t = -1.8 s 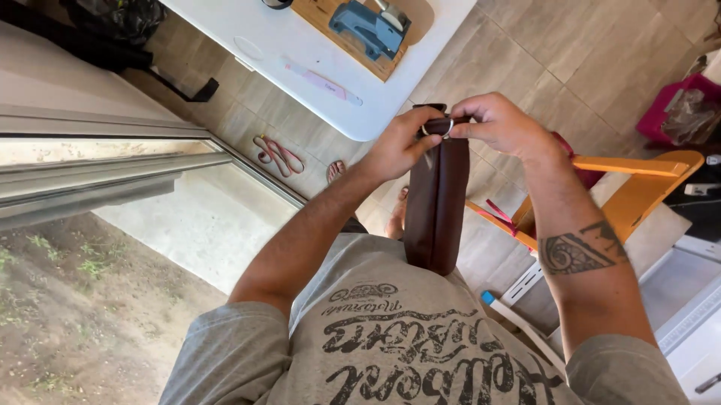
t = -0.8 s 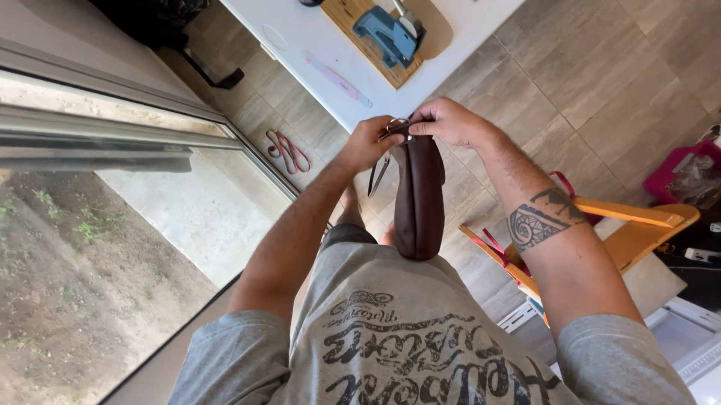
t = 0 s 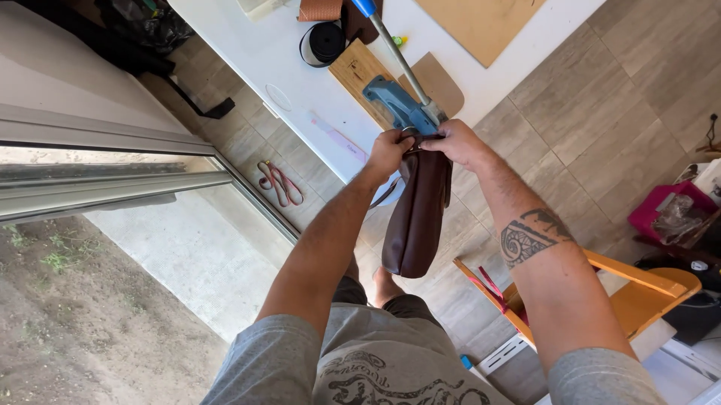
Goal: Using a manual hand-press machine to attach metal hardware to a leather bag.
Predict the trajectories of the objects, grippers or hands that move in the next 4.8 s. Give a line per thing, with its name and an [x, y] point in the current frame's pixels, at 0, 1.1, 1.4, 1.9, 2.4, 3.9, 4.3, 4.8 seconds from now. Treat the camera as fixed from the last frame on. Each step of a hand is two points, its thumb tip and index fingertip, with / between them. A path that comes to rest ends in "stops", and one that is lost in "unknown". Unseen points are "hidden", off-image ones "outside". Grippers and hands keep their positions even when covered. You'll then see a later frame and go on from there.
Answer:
brown leather bag: [417, 211] [407, 197] [409, 196] [409, 196] [402, 196] [414, 192] [412, 193] [413, 186]
left hand: [414, 138]/[414, 139] [414, 128]/[411, 123] [417, 125]/[414, 127] [414, 126]/[409, 127] [417, 125]/[414, 127] [425, 123]/[425, 121] stops
right hand: [418, 146]/[426, 142] [415, 122]/[426, 123] [424, 128]/[431, 123] [423, 125]/[430, 121] [421, 127]/[430, 125] [451, 123]/[449, 129] [450, 122]/[450, 127] [431, 129]/[439, 117]

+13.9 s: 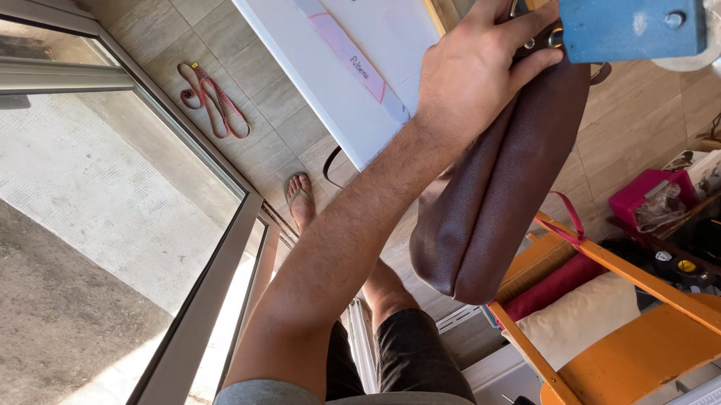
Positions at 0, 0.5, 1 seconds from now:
brown leather bag: [501, 180] [503, 152] [503, 152]
left hand: [558, 50]/[558, 9] [511, 9]/outside outside

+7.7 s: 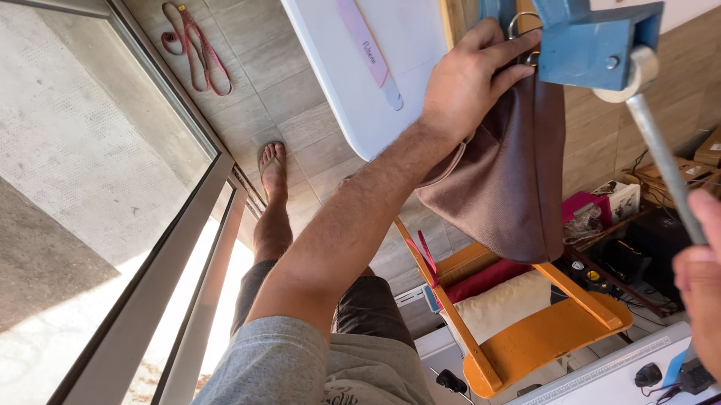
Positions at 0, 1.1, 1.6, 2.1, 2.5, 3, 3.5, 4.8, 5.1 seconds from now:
brown leather bag: [507, 169] [537, 154] [537, 154] [537, 154] [542, 173] [551, 199] [466, 200] [592, 386] outside
hand-press lever with blue grip: [674, 180] [614, 190] [568, 214] [557, 194] [572, 166] outside outside stops
right hand: [695, 253]/[692, 201] [672, 241]/[674, 190] [604, 240]/[618, 205] [593, 228]/[609, 195] [625, 228]/[624, 192] unknown

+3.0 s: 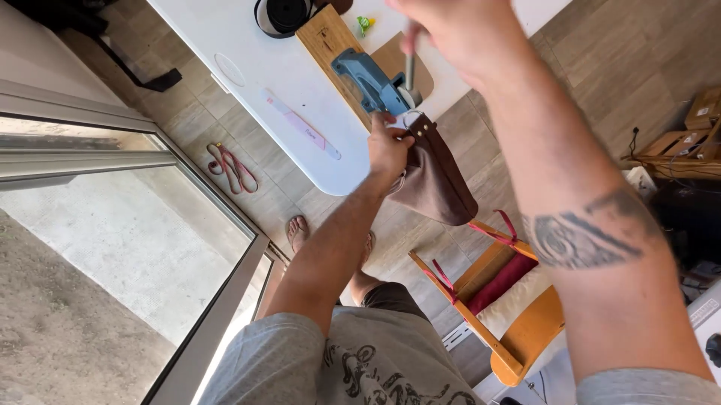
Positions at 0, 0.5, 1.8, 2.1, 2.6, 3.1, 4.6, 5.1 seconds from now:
brown leather bag: [434, 178] [414, 204] [490, 286] [483, 276] [453, 332] [412, 356] [390, 202] [381, 194]
hand-press lever with blue grip: [411, 45] [391, 58] stops
left hand: [409, 140]/[395, 123] [437, 219]/[442, 210] [413, 359]/[399, 343] [412, 322]/[405, 310] [474, 318]/[481, 308] [385, 316]/[394, 321] [399, 149]/[389, 127] [391, 120]/[388, 123]
right hand: outside/[402, 1] [505, 169]/[501, 149] [513, 219]/[505, 214] [503, 286]/[492, 279] [539, 301]/[532, 288] [467, 311]/[468, 308] [396, 134]/[395, 131] [392, 125]/[394, 105]

